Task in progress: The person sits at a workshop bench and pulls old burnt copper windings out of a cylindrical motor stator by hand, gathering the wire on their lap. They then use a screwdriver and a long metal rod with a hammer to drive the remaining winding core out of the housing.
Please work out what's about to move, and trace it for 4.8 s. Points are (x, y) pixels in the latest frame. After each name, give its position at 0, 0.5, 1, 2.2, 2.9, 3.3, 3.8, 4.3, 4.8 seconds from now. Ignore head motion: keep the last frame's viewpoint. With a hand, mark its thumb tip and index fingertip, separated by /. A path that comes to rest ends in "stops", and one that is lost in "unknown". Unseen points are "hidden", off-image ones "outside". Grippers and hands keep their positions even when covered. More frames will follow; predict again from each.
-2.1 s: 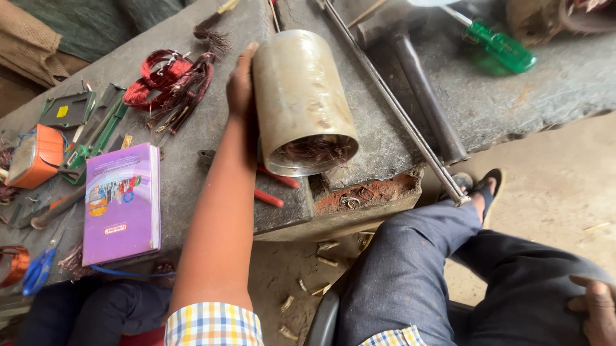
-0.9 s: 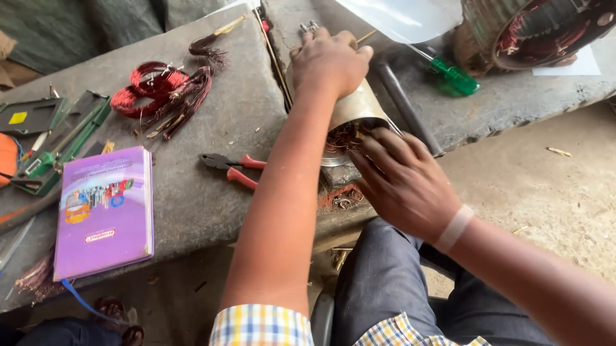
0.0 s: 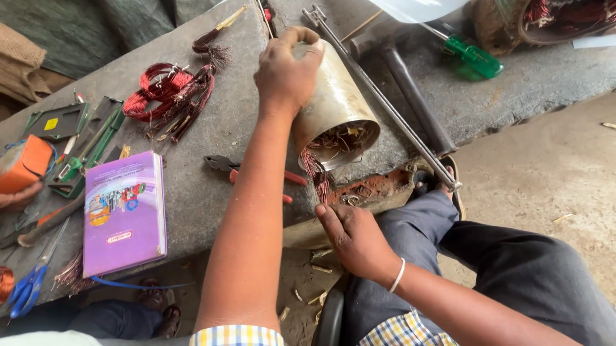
beige cylindrical motor stator: (332, 104) (315, 112) (322, 115) (311, 118) (319, 114) stops
bundle of burnt copper windings: (318, 178) (328, 179) (325, 171) (299, 189) (309, 202) stops
left hand: (317, 47)/(315, 43) (283, 63)/(285, 55) (319, 71)/(299, 43) (290, 75)/(270, 72) (302, 71)/(282, 69) (303, 70)/(283, 66) stops
right hand: (322, 209)/(337, 229) (363, 179)/(387, 175) (328, 184)/(327, 185) (288, 229)/(300, 221) (393, 166)/(389, 182) (344, 212)/(336, 190) (320, 147)/(323, 159) (320, 150)/(333, 161) (324, 188)/(334, 194)

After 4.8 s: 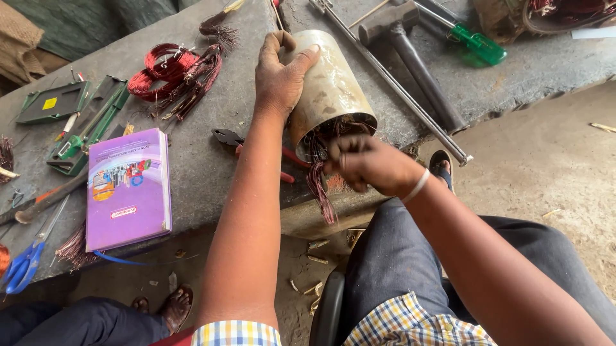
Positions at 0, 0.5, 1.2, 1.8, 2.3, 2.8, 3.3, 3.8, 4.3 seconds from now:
bundle of burnt copper windings: (317, 180) (315, 176) (314, 170) (321, 174) (335, 174) (350, 186) (347, 187) (323, 169) (329, 188)
left hand: (316, 49)/(296, 46) (277, 106)/(280, 100) (329, 219)/(332, 211) (303, 210)/(308, 199) (341, 193)/(345, 191) (359, 207)/(362, 204) (356, 214)/(354, 202) (367, 188)/(370, 182) (347, 205)/(351, 192)
right hand: (330, 166)/(339, 172) (325, 209)/(337, 208) (379, 236)/(377, 239) (330, 197)/(328, 210) (355, 201)/(352, 221) (378, 218)/(377, 233) (382, 204)/(373, 201) (377, 205)/(371, 187) (385, 91)/(387, 77)

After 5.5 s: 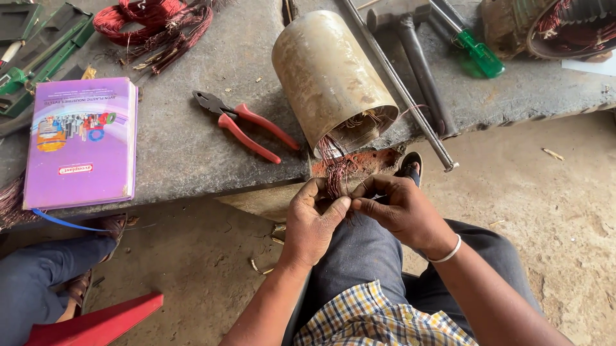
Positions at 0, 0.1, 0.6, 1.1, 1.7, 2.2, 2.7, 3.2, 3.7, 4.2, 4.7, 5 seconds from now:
right hand: (355, 204)/(351, 202) (354, 204)/(350, 202) (356, 196)/(356, 203) (361, 192)/(349, 197) (353, 197)/(344, 194) (361, 189)/(360, 192) (342, 192)/(339, 193) (351, 192)/(357, 197) (346, 195)/(340, 197) (343, 195)/(338, 196) (347, 186)/(349, 193) (345, 189)/(344, 193)

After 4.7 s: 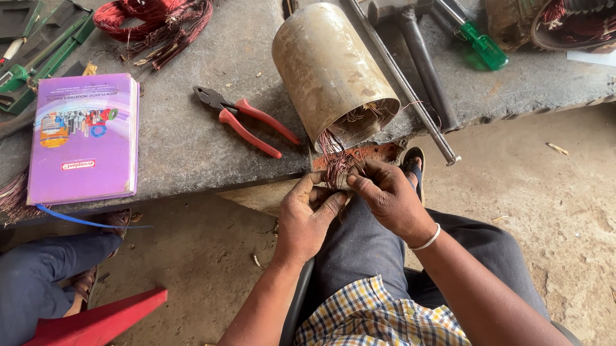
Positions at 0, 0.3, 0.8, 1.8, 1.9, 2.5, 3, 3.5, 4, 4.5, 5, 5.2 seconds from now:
left hand: (343, 192)/(337, 176) (343, 193)/(337, 178) (342, 194)/(337, 177) (338, 190)/(341, 195) (337, 191)/(339, 199) (337, 191)/(342, 193) (337, 193)/(338, 185) stops

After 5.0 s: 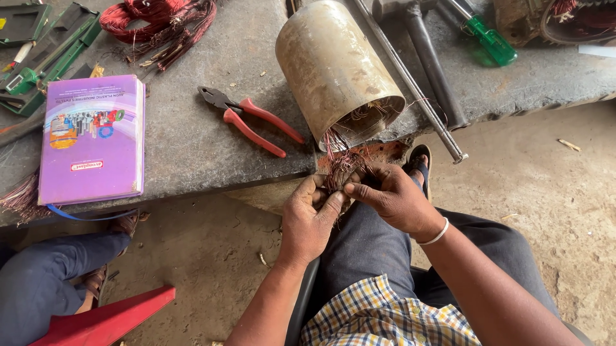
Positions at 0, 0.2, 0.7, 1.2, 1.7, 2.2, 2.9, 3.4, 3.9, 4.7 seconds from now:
left hand: (340, 192)/(338, 182) (340, 192)/(338, 185) (340, 192)/(337, 184) (340, 191)/(325, 174) (341, 190)/(345, 184) (344, 190)/(343, 189) (341, 190)/(344, 192) (344, 191)/(344, 193) (345, 191)/(344, 194) (338, 191)/(342, 188)

